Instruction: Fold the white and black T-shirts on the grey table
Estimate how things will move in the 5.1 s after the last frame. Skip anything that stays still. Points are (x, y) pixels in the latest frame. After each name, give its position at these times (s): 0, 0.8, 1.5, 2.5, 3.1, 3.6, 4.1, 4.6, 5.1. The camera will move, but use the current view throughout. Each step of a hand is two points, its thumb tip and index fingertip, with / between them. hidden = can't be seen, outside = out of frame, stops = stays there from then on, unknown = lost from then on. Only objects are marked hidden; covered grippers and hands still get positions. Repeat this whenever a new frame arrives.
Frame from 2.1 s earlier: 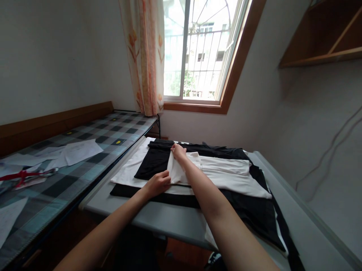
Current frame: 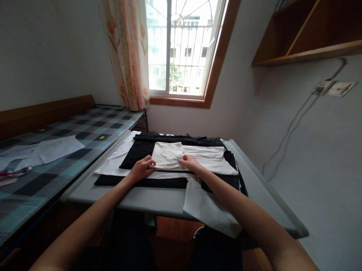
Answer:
cream-white T-shirt: (189, 154) (188, 155) (187, 155) (183, 158) stops
left hand: (152, 168)/(154, 167) (152, 167)/(154, 167) (152, 168)/(154, 168) (152, 168)/(154, 168) (153, 167)/(155, 169) (156, 168)/(155, 170) (156, 167)/(155, 170) (155, 164)/(155, 167) (156, 168)/(160, 160)
right hand: (178, 161)/(182, 164) (176, 164)/(183, 167) (181, 153)/(186, 160) (183, 152)/(183, 157) (178, 155)/(184, 163) (182, 151)/(184, 153) (179, 147)/(184, 151) (181, 145)/(183, 143) (179, 151)/(182, 146)

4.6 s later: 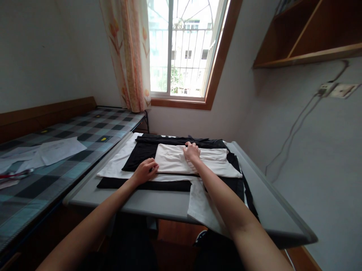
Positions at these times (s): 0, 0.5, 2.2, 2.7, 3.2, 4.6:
left hand: (158, 166)/(158, 169) (159, 171)/(162, 162) (160, 171)/(162, 163) (160, 170)/(163, 163) (160, 174)/(164, 164) (153, 168)/(158, 165)
right hand: (184, 147)/(186, 145) (182, 153)/(185, 148) (222, 152)/(226, 150) (184, 157)/(190, 154) (188, 160)/(192, 163) (179, 155)/(178, 150)

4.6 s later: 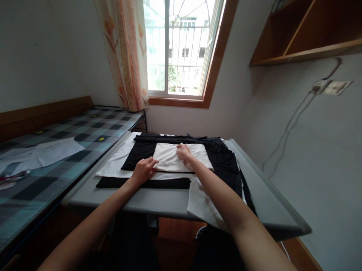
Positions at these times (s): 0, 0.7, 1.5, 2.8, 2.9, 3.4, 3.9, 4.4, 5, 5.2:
left hand: (152, 167)/(157, 164) (159, 145)/(159, 144) (165, 142)/(161, 143) (162, 141)/(159, 143) stops
right hand: (177, 153)/(177, 148) (178, 150)/(177, 147) (178, 151)/(176, 147) (151, 164)/(152, 164) (149, 163)/(150, 165) (146, 167)/(146, 168) (147, 166)/(146, 167) (165, 157)/(167, 156) (200, 170)/(195, 166) (195, 170)/(195, 168)

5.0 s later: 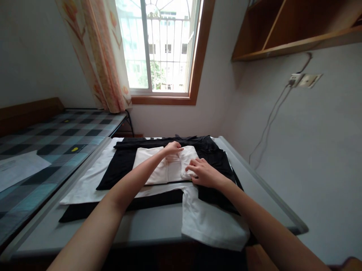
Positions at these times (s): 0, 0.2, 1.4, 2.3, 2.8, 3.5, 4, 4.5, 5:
cream-white T-shirt: (170, 166) (169, 166) (167, 164) (164, 162) (165, 162) (165, 162) (163, 163) (168, 164) (168, 165)
left hand: (184, 150)/(180, 151) (183, 150)/(179, 150) (174, 150)/(173, 150) (173, 180)/(178, 178) (176, 180)/(177, 180) (176, 174)/(177, 175) (190, 177)/(187, 157) (179, 169)/(176, 155) (167, 156)/(163, 148)
right hand: (192, 177)/(186, 173) (187, 178)/(187, 175) (169, 178)/(166, 176) (191, 169)/(191, 161) (198, 175)/(194, 173) (194, 175)/(194, 177) (179, 150)/(177, 147) (182, 154)/(181, 149) (183, 154)/(183, 149)

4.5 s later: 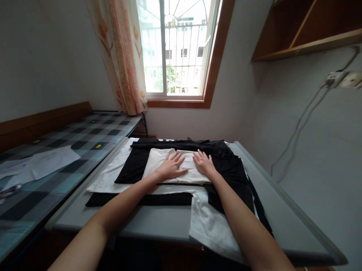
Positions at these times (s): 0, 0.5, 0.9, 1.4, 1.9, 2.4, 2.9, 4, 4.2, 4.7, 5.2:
cream-white T-shirt: (179, 166) (178, 167) (177, 165) (177, 166) (177, 166) (186, 166) (186, 166) (182, 166) (171, 166) stops
left hand: (189, 172)/(187, 158) (178, 158)/(175, 150) (189, 172)/(188, 161) (153, 158)/(149, 158) (154, 163)/(154, 156) (161, 167)/(161, 160) (175, 187)/(179, 172) (167, 160)/(172, 162) (157, 150)/(167, 155) (161, 166)/(163, 154) (163, 172)/(165, 160)
right hand: (193, 157)/(193, 152) (194, 157)/(194, 153) (197, 156)/(197, 152) (199, 160)/(205, 166) (198, 162)/(203, 161) (207, 162)/(211, 166) (207, 164)/(210, 165) (193, 151)/(194, 144) (164, 156)/(164, 146) (174, 161)/(174, 155) (170, 170)/(172, 159)

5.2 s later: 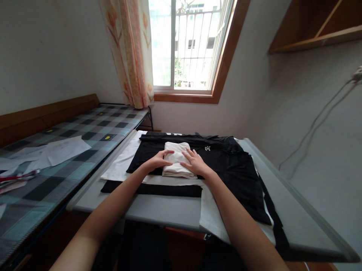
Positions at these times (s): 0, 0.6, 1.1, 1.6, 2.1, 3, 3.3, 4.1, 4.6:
cream-white T-shirt: (178, 160) (179, 160) (179, 158) (188, 156) (188, 159) (187, 163) stops
left hand: (174, 165)/(175, 153) (175, 159)/(174, 152) (168, 153)/(166, 146) (172, 150)/(172, 153) (172, 155)/(171, 153) (170, 159)/(171, 156) (167, 154)/(170, 150) (165, 154)/(167, 151) (170, 154)/(165, 160)
right hand: (180, 163)/(181, 152) (188, 153)/(192, 154) (186, 160)/(188, 160) (200, 151)/(202, 147) (201, 157)/(206, 145) (203, 155)/(202, 150) (206, 154)/(203, 149) (206, 152)/(205, 153) (201, 156)/(203, 161)

